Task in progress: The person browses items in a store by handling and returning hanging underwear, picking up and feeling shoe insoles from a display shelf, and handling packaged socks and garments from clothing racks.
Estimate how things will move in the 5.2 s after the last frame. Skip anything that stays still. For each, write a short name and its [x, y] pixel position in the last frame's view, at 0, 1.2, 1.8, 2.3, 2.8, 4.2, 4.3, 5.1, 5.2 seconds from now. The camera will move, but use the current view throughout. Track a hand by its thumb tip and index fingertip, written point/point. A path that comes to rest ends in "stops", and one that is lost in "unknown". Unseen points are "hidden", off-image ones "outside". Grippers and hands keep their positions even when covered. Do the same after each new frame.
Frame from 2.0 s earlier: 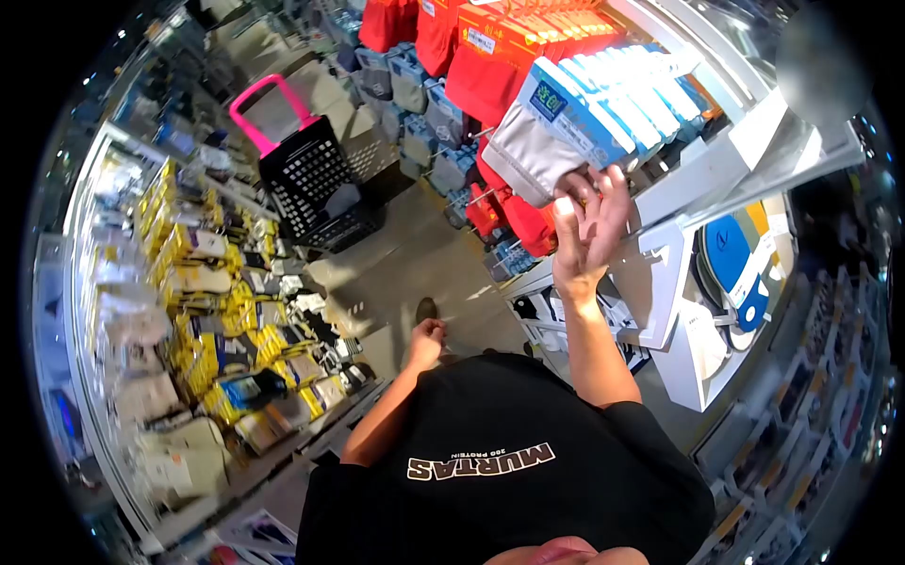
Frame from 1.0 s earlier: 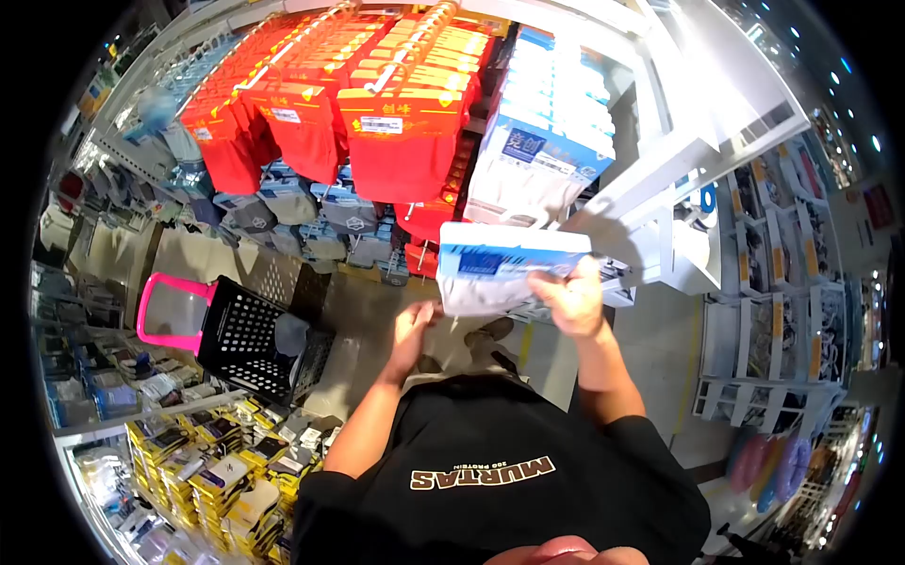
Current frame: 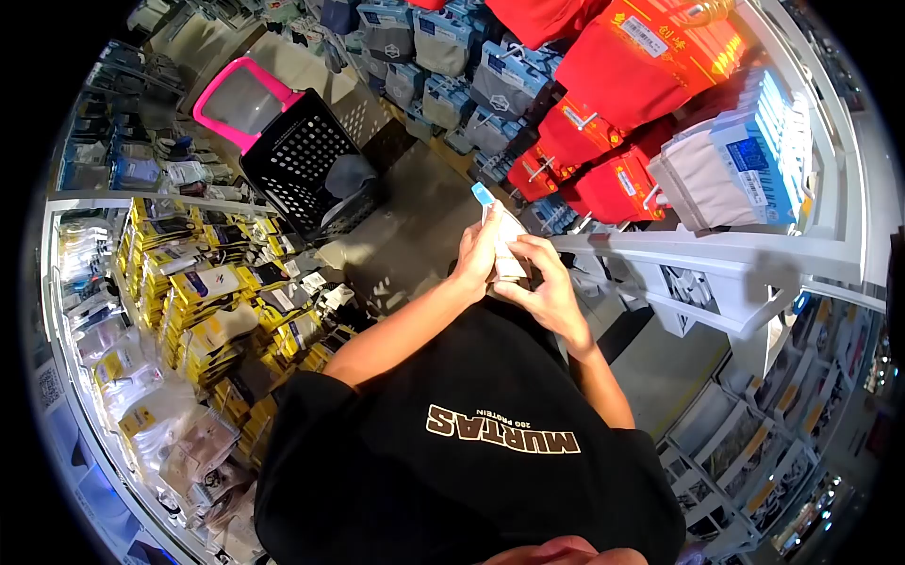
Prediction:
pale gray underwear pack with blue header: [505, 243] [524, 262] [525, 261] [524, 256] [518, 261] [556, 254] [561, 257] [721, 179] [714, 183]
left hand: [491, 204]/[511, 220] [510, 234]/[515, 246] [523, 262]/[523, 252] [511, 263]/[517, 257] [509, 259]/[511, 252] [537, 255]/[550, 241] [538, 261]/[549, 252] [507, 249]/[510, 259] [503, 249]/[506, 258]
right hand: [500, 287]/[513, 246] [545, 243]/[531, 235] [534, 254]/[530, 245] [535, 251]/[530, 238] [515, 263]/[522, 248] [589, 248]/[565, 237] [596, 250]/[579, 236] [732, 203]/[738, 197] [707, 211]/[708, 207]

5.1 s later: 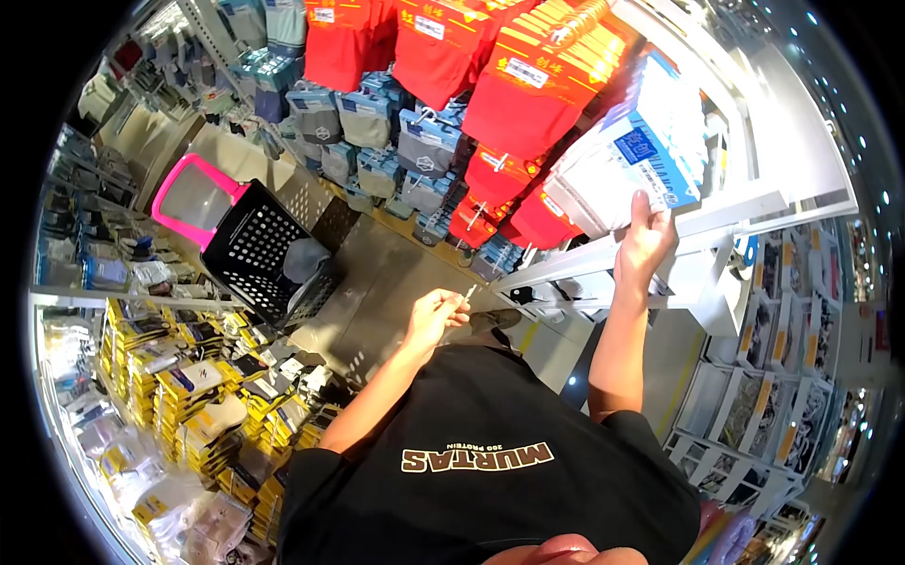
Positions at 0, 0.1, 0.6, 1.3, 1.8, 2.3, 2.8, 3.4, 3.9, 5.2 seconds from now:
red underwear pack: [544, 216] [544, 216] [544, 216] [547, 238] [508, 294] [468, 313] [480, 306] [465, 319] [506, 296] [552, 218]
left hand: [457, 294]/[462, 302] [453, 295]/[458, 302] [451, 298]/[456, 305] [455, 297]/[459, 301] [494, 313]/[497, 301] [450, 279]/[458, 280] [449, 277]/[463, 281] [458, 287]/[460, 286] [476, 292]/[478, 292] [431, 296]/[435, 298]
right hand: [640, 190]/[646, 182] [621, 205]/[622, 202] [556, 236]/[592, 229] [586, 237]/[583, 227] [544, 271]/[533, 266] [485, 301]/[486, 283] [505, 287]/[493, 283] [483, 302]/[476, 296] [540, 278]/[524, 263] [497, 191]/[545, 155]

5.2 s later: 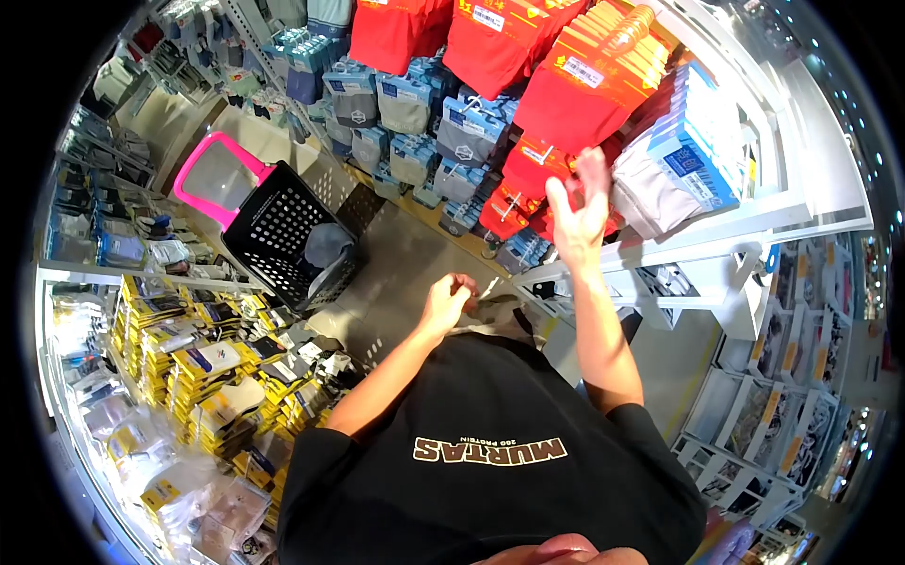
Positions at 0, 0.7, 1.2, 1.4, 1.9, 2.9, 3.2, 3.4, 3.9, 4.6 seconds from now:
red underwear pack: [577, 96] [558, 94] [577, 144] [516, 179] [386, 181] [378, 184] [403, 191] [394, 201] [397, 195] [473, 189]
left hand: [471, 283]/[474, 286] [408, 248]/[409, 250] [402, 180]/[403, 186] [409, 163]/[426, 174] [366, 146]/[376, 152] [363, 142]/[371, 154] [385, 151]/[391, 160] [372, 155]/[382, 166] [371, 167]/[401, 186] [400, 203]/[410, 202]
right hand: [551, 183]/[596, 153] [574, 71]/[613, 70] [627, 126]/[636, 98] [541, 129]/[556, 119] [401, 153]/[433, 142] [373, 167]/[391, 158] [390, 179]/[404, 170] [389, 185]/[392, 175] [377, 208]/[381, 198] [490, 165]/[505, 153]

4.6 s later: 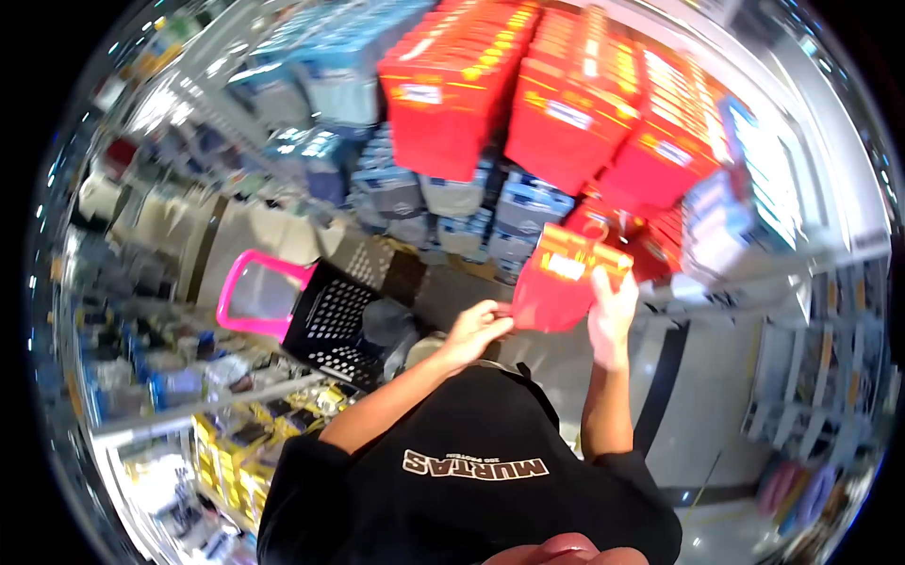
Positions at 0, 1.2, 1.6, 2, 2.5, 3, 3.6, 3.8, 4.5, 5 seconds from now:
red underwear pack: [566, 280] [680, 195] stops
red underwear pack: [561, 134] [561, 134] [561, 134] [561, 134] [561, 134] [561, 134] [561, 134] [561, 134] [578, 171] [394, 275]
black shopping basket with pink handle: [344, 325] [346, 329] [340, 325] [327, 298] [292, 290] [289, 296] [293, 295] [288, 289] [279, 293] [279, 293]
left hand: [510, 320]/[514, 311] [242, 275]/[225, 279] [233, 274]/[225, 292] [215, 321]/[223, 342] [268, 334]/[272, 333] [281, 310]/[278, 316] [279, 314]/[273, 314] [283, 279]/[269, 270] [387, 318]/[390, 305] [357, 267]/[382, 255]
right hand: [594, 271]/[602, 252] [561, 264]/[579, 249] [465, 265]/[482, 236] [405, 265]/[420, 238] [291, 340]/[274, 319] [284, 277]/[278, 266] [367, 251]/[370, 237] [538, 175]/[557, 156] [615, 152]/[625, 134] [402, 237]/[402, 234]

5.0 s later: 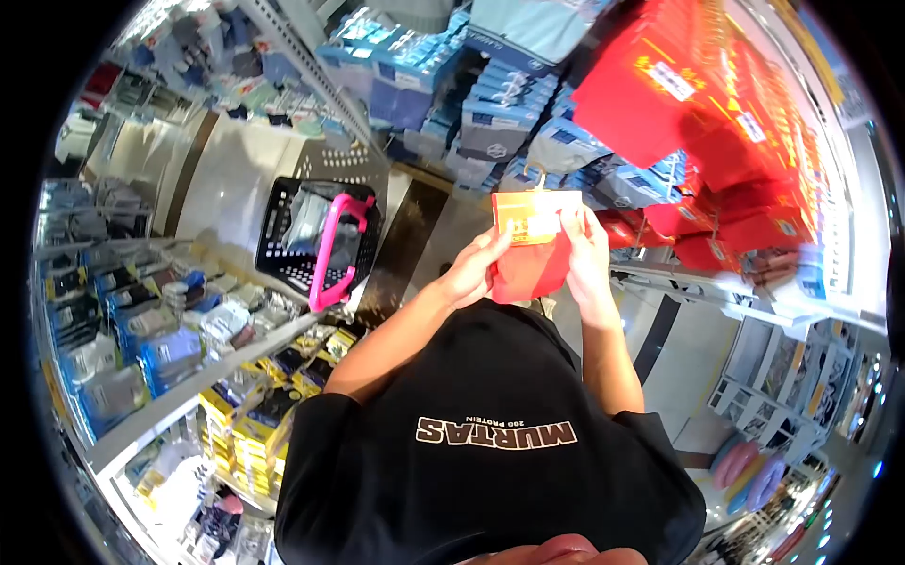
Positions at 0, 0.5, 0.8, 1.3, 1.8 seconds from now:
red underwear pack: [533, 243] [481, 225] [503, 233] [533, 240] [516, 241]
left hand: [514, 234]/[532, 220] [455, 205]/[483, 201] [487, 220]/[501, 218] [502, 221]/[513, 224] [501, 234]/[512, 226]
right hand: [570, 208]/[559, 200] [498, 273]/[491, 240] [531, 228]/[521, 227] [559, 211]/[546, 210] [538, 221]/[524, 213]

